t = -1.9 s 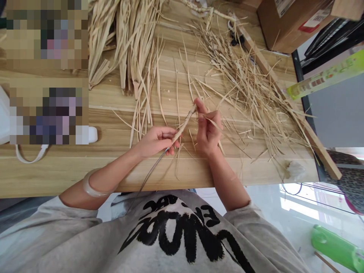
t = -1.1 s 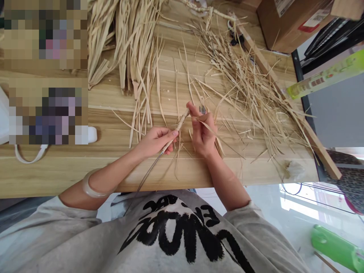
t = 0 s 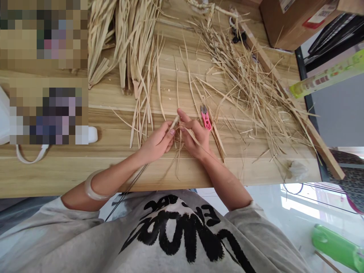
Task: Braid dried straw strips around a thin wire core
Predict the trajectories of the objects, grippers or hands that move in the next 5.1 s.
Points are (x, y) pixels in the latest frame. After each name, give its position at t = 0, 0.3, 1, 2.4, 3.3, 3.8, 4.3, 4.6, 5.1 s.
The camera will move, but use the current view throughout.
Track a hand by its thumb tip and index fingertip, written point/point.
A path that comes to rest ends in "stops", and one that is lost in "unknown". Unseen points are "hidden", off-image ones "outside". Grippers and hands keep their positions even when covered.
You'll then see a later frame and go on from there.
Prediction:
left hand: (181, 129)/(180, 128) (180, 127)/(175, 137) (183, 132)/(184, 117) (180, 130)/(181, 117) (181, 131)/(181, 118) (182, 132)/(183, 119) stops
right hand: (181, 129)/(176, 128) (181, 128)/(177, 128) (189, 122)/(186, 122) (196, 114)/(203, 117) (191, 115)/(191, 118) (177, 127)/(179, 123) (183, 120)/(185, 122) (183, 120)/(183, 113) (186, 117)/(184, 119)

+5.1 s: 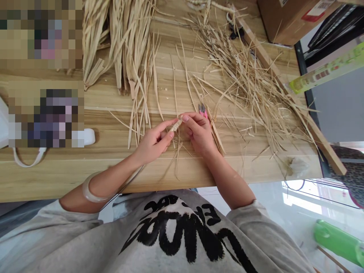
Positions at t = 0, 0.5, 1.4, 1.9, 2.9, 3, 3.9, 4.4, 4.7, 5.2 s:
left hand: (178, 133)/(180, 120) (178, 132)/(179, 119) (176, 133)/(178, 119) (175, 133)/(178, 119) (173, 127)/(173, 112) (173, 128)/(173, 111) (176, 133)/(178, 118) (176, 134)/(179, 119) (177, 133)/(179, 119) (175, 130)/(178, 119)
right hand: (183, 116)/(181, 118) (183, 117)/(182, 112) (179, 120)/(183, 123) (181, 121)/(181, 118) (178, 122)/(176, 120) (178, 124)/(176, 122) (177, 125)/(182, 128) (175, 122)/(185, 126) (177, 122)/(186, 125) (175, 122)/(182, 125)

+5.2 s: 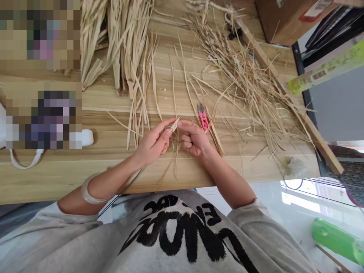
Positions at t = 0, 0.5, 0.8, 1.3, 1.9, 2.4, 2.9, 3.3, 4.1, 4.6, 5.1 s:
straw braid on wire core: (163, 139) (163, 139) (162, 139) (162, 142) (162, 140) (162, 141) (163, 141) (163, 141) (161, 139) (154, 136) (154, 136)
left hand: (173, 130)/(177, 120) (175, 130)/(170, 132) (174, 133)/(166, 133) (173, 125)/(172, 130) (176, 129)/(171, 130) (177, 130)/(171, 131) (178, 131)/(173, 132) (178, 131)/(171, 133) (177, 129)/(172, 125) (168, 120)/(163, 117) (170, 120)/(163, 118)
right hand: (174, 123)/(180, 125) (173, 124)/(179, 126) (174, 125)/(178, 126) (171, 127)/(177, 128) (172, 124)/(176, 125) (173, 121)/(177, 123) (176, 120)/(178, 123) (176, 118)/(179, 123) (168, 124)/(177, 130) (176, 119)/(182, 125) (190, 111)/(188, 114)

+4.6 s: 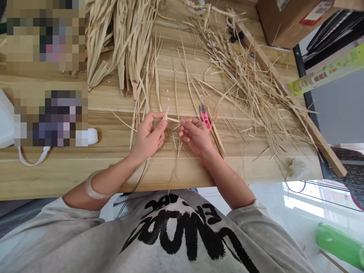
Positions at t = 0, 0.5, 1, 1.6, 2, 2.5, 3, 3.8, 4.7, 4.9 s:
straw braid on wire core: (156, 136) (157, 135) (157, 135) (159, 136) (161, 137) (162, 137) (164, 139) (163, 138) (159, 136) (160, 136)
left hand: (171, 120)/(166, 117) (172, 120)/(165, 118) (172, 119)/(165, 117) (175, 123)/(168, 120) (177, 126)/(171, 122) (177, 127)/(172, 123) (176, 131)/(176, 128) (176, 129)/(170, 123) (173, 123)/(169, 120) (175, 124)/(171, 121)
right hand: (178, 119)/(184, 125) (192, 111)/(190, 115) (181, 121)/(186, 118) (174, 125)/(177, 127) (177, 124)/(176, 122) (177, 122)/(185, 121) (180, 122)/(182, 120) (179, 124)/(176, 123) (176, 135)/(173, 138) (182, 124)/(174, 123)

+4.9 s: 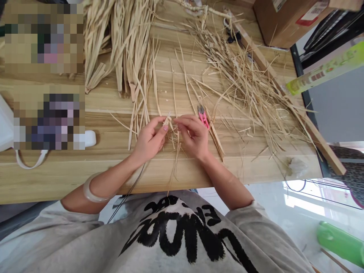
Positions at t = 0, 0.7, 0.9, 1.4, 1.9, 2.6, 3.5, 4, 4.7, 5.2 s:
long loose straw strip: (191, 101) (191, 101) (191, 101) (191, 101) (191, 101) (191, 101) (191, 101) (191, 101) (195, 95) (194, 94)
left hand: (173, 125)/(169, 122) (174, 127)/(169, 123) (172, 127)/(168, 122) (173, 128)/(172, 125) (173, 130)/(173, 127) (173, 129)/(177, 126) (174, 127)/(176, 131) (172, 127)/(175, 132) (174, 126)/(173, 131) (171, 124)/(171, 129)
right hand: (181, 125)/(172, 124) (175, 132)/(170, 132) (174, 133)/(171, 133) (173, 134)/(170, 134) (177, 131)/(172, 134) (177, 130)/(174, 134) (175, 131)/(173, 135) (172, 132)/(170, 135) (210, 116)/(206, 119) (210, 116)/(207, 115)

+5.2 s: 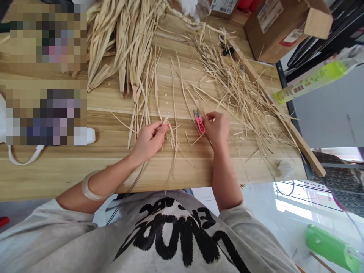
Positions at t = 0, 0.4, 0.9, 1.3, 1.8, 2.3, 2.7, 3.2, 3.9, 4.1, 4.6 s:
straw braid on wire core: (156, 136) (156, 136) (157, 137) (156, 136) (156, 137) (156, 136) (160, 140) (164, 144) (171, 146) (177, 141) (168, 127)
long loose straw strip: (192, 98) (194, 91) (188, 108) (157, 109) (169, 119) (165, 127) (169, 131) (169, 131) (169, 131) (169, 131) hidden
left hand: (172, 124)/(171, 129) (172, 125)/(172, 130) (174, 131)/(170, 131) (174, 131)/(168, 130) (172, 128)/(168, 131) (171, 130)/(168, 130) (173, 134)/(171, 138) (175, 132)/(175, 132) (176, 142)/(180, 139) (180, 147)/(181, 144) (172, 128)/(174, 128)
right hand: (207, 119)/(204, 118) (212, 114)/(209, 116) (189, 117)/(192, 120) (176, 126)/(177, 129) (170, 131)/(172, 133) (170, 131)/(173, 128) (173, 128)/(170, 122) (178, 124)/(176, 126) (187, 116)/(185, 117) (195, 112)/(195, 114) (196, 118)/(194, 118)

